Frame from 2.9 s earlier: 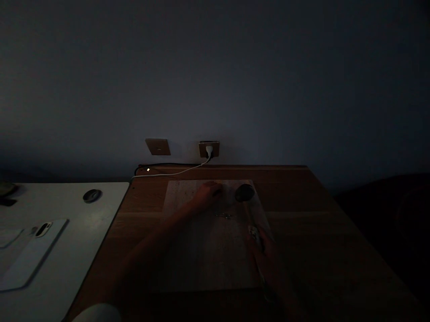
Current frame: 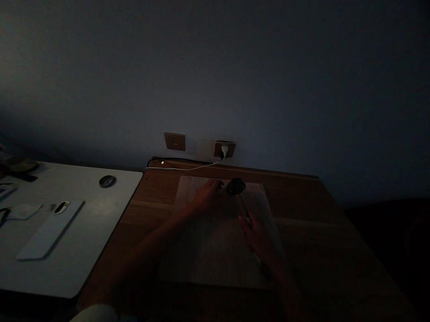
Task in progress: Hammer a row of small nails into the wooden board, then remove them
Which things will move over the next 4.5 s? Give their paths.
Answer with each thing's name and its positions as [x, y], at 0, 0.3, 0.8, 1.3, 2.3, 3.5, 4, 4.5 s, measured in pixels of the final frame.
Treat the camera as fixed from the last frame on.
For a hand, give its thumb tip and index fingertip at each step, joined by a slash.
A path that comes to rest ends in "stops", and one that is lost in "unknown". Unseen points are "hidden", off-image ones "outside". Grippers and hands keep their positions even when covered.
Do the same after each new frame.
black-headed mallet with white handle: [245, 214] [254, 218] [253, 219] [243, 215] [258, 218] [241, 216] [230, 210] [226, 211]
left hand: [219, 197]/[224, 186] [229, 222]/[229, 225] [211, 190]/[217, 188] [213, 192]/[218, 191] [232, 216]/[235, 217] [206, 192]/[211, 190] [207, 192]/[213, 182] [207, 192]/[211, 180]
right hand: [238, 216]/[238, 214] [246, 219]/[245, 221] [246, 221]/[245, 220] [236, 217]/[234, 215] [250, 216]/[248, 218] [233, 218]/[232, 219] [223, 212]/[221, 210] [220, 211]/[217, 208]

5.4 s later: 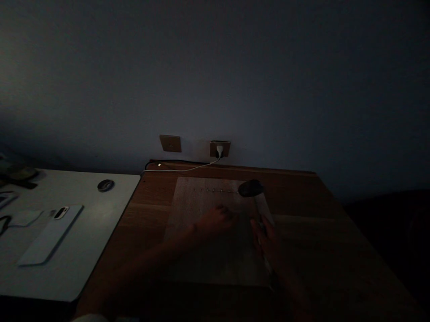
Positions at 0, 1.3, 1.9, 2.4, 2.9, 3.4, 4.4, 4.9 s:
black-headed mallet with white handle: [259, 219] hidden [223, 207] [258, 214] [233, 212] [219, 210] [212, 204] [218, 210]
left hand: [231, 221]/[234, 219] [198, 190]/[203, 185] [198, 190]/[201, 182] [235, 226]/[239, 232] [191, 190]/[196, 188] [193, 191]/[197, 184] stops

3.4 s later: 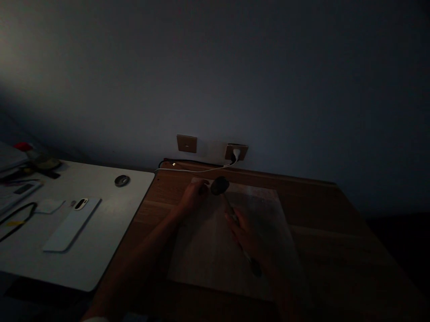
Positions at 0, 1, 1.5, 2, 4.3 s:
black-headed mallet with white handle: [232, 214] [225, 208] [232, 215] [244, 243] [246, 236]
left hand: [205, 192]/[210, 186] [205, 192]/[208, 182] [203, 192]/[208, 183] [202, 190]/[206, 183] [184, 243]/[197, 232]
right hand: [226, 214]/[223, 214] [221, 211]/[218, 209] [227, 214]/[224, 218] [247, 244]/[237, 246] unknown

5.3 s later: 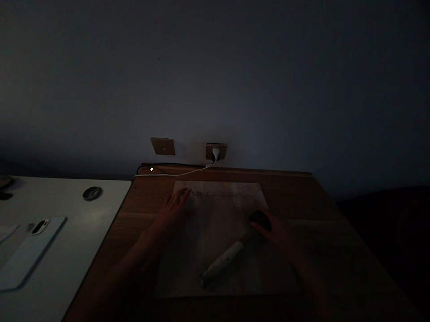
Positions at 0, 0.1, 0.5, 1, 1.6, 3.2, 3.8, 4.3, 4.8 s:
bunch of small nails: [219, 194] [219, 194] [219, 194] hidden hidden hidden hidden hidden [215, 208]
left hand: [188, 210]/[191, 190] [188, 209]/[191, 190] [195, 193]/[201, 191] [198, 193]/[202, 196] [207, 182]/[204, 186] [205, 181]/[204, 189] [216, 193]/[216, 193] [219, 195]/[224, 196] [215, 193]/[221, 195]
right hand: [252, 222]/[253, 213] [252, 221]/[254, 211] [248, 191]/[247, 196] [238, 194]/[233, 196] [251, 176]/[245, 180] [222, 195]/[221, 196] [236, 195]/[235, 199] [215, 198]/[210, 198] [231, 189]/[224, 183]

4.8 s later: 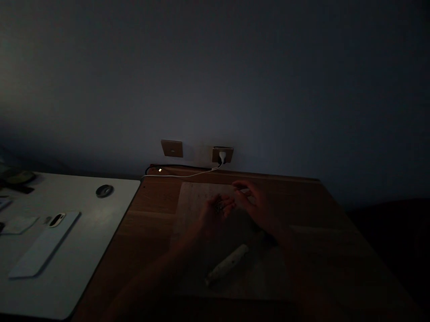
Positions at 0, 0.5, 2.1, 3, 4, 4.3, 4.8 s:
light wooden board: [224, 235] [224, 235] [215, 239] [171, 233] [231, 239] stops
bunch of small nails: [220, 209] [210, 208] [231, 223] stops
left hand: [221, 195]/[227, 197] [212, 195]/[217, 198] [168, 249]/[166, 236] [113, 229]/[112, 223] [172, 250]/[182, 233] [170, 246]/[179, 235] [188, 247]/[199, 226]
right hand: [237, 191]/[231, 185] [243, 198]/[238, 194] [280, 239]/[274, 231] [225, 235]/[220, 225] [290, 250]/[289, 240] [286, 247]/[288, 237] [257, 251]/[258, 242]

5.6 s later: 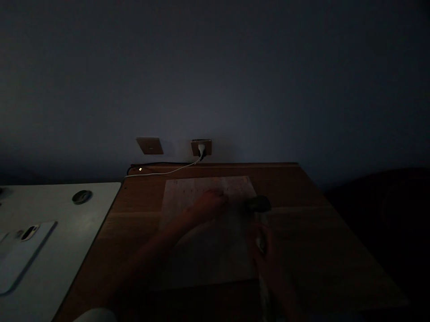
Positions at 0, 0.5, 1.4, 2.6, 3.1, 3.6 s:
black-headed mallet with white handle: [261, 240] [262, 234] [266, 225] [265, 229] stops
left hand: [224, 206]/[225, 204] [221, 198]/[223, 199] [224, 182]/[225, 179] [232, 181]/[236, 179] [233, 185]/[237, 184] [234, 187]/[239, 186]

